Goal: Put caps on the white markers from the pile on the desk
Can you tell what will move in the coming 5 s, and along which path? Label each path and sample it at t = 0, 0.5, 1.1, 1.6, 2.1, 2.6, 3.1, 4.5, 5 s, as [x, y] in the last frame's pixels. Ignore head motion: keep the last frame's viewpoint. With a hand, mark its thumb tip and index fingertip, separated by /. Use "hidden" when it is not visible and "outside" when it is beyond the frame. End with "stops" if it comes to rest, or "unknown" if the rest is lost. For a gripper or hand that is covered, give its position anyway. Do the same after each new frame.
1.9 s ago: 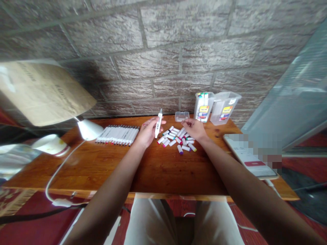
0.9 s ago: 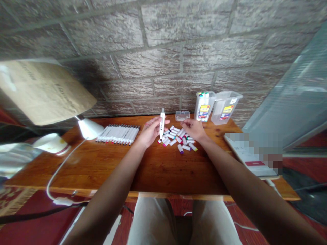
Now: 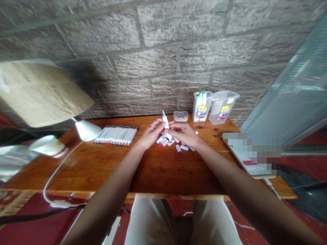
white dual-tip marker: [167, 125] [181, 118] [185, 118] [184, 119] [180, 123] [189, 119] [184, 118] [194, 115] [183, 118]
left hand: [167, 123]/[168, 124] [164, 140]/[161, 141] [165, 133]/[162, 131] [166, 131]/[165, 128] [166, 131]/[164, 129] [166, 130]/[163, 127] [166, 130]/[163, 127] [166, 130]/[166, 127] [164, 127]/[164, 123]
right hand: [166, 130]/[165, 131] [177, 119]/[181, 125] [179, 118]/[182, 123] [176, 120]/[175, 119] [171, 126]/[169, 124] [179, 119]/[176, 117] [177, 116]/[177, 119] [186, 113]/[185, 117] [175, 120]/[176, 118]

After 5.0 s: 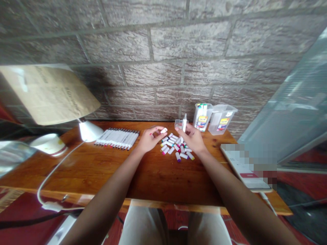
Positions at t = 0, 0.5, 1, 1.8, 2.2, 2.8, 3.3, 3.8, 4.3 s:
white dual-tip marker: [184, 127] [184, 128] [182, 128] [182, 129] [182, 129] [180, 133] [185, 128] [189, 124] [182, 133]
white marker cap: [164, 131] [161, 137] hidden hidden hidden hidden hidden hidden hidden
white marker cap with teal end: hidden hidden hidden hidden [165, 128] [158, 128] [158, 128] [160, 130] [163, 132]
white marker cap with pink end: [166, 150] [166, 150] [166, 150] [162, 157] [157, 160] stops
left hand: [166, 134]/[165, 131] [162, 138]/[163, 139] [165, 138]/[164, 137] [169, 148]/[172, 147] [166, 131]/[167, 125] [159, 124]/[157, 124] [157, 121]/[158, 128] [161, 124]/[159, 131] [163, 127]/[164, 134]
right hand: [177, 129]/[177, 127] [177, 130]/[176, 129] [176, 131]/[176, 131] [177, 130]/[176, 131] [177, 130]/[176, 131] [175, 132]/[176, 128] [183, 125]/[181, 123] [180, 125]/[179, 125] [172, 133]/[169, 130]

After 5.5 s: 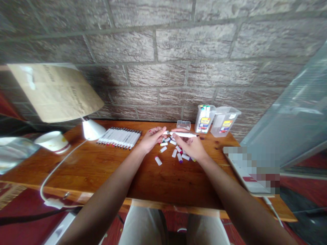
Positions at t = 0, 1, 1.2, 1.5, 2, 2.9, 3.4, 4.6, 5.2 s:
white dual-tip marker: [184, 135] [190, 128] [190, 128] [189, 128] [187, 129] [195, 125] [192, 128] [188, 132] [193, 129]
white marker cap with teal end: [166, 133] [165, 129] [167, 131] [168, 132] [167, 131] [169, 134] [169, 134] [168, 133] [170, 142]
left hand: [167, 129]/[165, 136] [165, 128]/[165, 130] [168, 132]/[168, 130] [169, 135]/[168, 132] [169, 135]/[168, 132] [171, 136]/[171, 134] [171, 135]/[171, 135] [171, 137]/[170, 133] [175, 146]/[175, 144]
right hand: [174, 135]/[171, 132] [183, 127]/[184, 127] [184, 126]/[184, 127] [183, 126]/[182, 133] [181, 128]/[177, 135] [192, 122]/[187, 131] [187, 124]/[183, 132] [179, 132]/[179, 130] [187, 127]/[189, 134]

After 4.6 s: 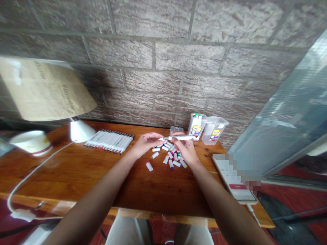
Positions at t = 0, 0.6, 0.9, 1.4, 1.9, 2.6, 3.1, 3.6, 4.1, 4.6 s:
white dual-tip marker: [180, 138] [186, 136] [177, 140] [167, 147] [168, 147] [170, 147] [176, 144] [174, 149] [174, 151] [169, 150]
white marker cap with teal end: [161, 139] [162, 148] [163, 155] hidden hidden hidden [160, 155] stops
left hand: [163, 143]/[163, 139] [167, 152]/[167, 150] [166, 159]/[167, 157] [162, 146]/[164, 148] [155, 137]/[152, 144] [156, 142]/[151, 149] stops
right hand: [172, 138]/[172, 137] [180, 133]/[181, 141] [171, 141]/[172, 147] [159, 150]/[163, 158] [159, 149]/[165, 159] [160, 149]/[170, 160] [168, 140]/[166, 149] [169, 145]/[168, 149] [163, 145]/[169, 156] [165, 140]/[161, 149]

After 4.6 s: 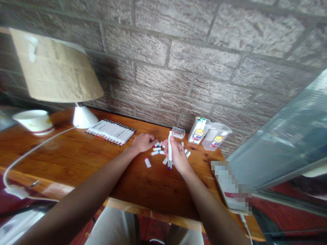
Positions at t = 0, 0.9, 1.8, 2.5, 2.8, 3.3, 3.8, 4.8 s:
white dual-tip marker: [170, 149] [174, 136] [179, 140] [179, 145] [179, 145] [179, 146] [179, 147] [179, 149]
right hand: [168, 138]/[162, 147] [177, 136]/[178, 140] [176, 144]/[171, 140] [177, 144]/[175, 141] [176, 145]/[174, 142] [175, 145]/[172, 143] [175, 143]/[173, 146] [175, 144]/[176, 148]

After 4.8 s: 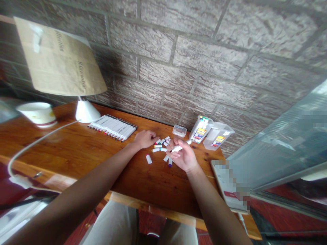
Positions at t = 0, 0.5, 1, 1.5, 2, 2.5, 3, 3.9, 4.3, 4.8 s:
white dual-tip marker: [181, 146] [180, 144] [178, 145] [177, 140] [175, 141] [173, 142] [173, 142] [180, 139] stops
right hand: [177, 141]/[178, 146] [177, 142]/[174, 141] [174, 147]/[174, 143] [171, 146]/[170, 139] [172, 142]/[169, 138] [172, 142]/[168, 140] [171, 143]/[168, 140] [178, 133]/[175, 137] [177, 135]/[175, 138] [176, 136]/[174, 138]

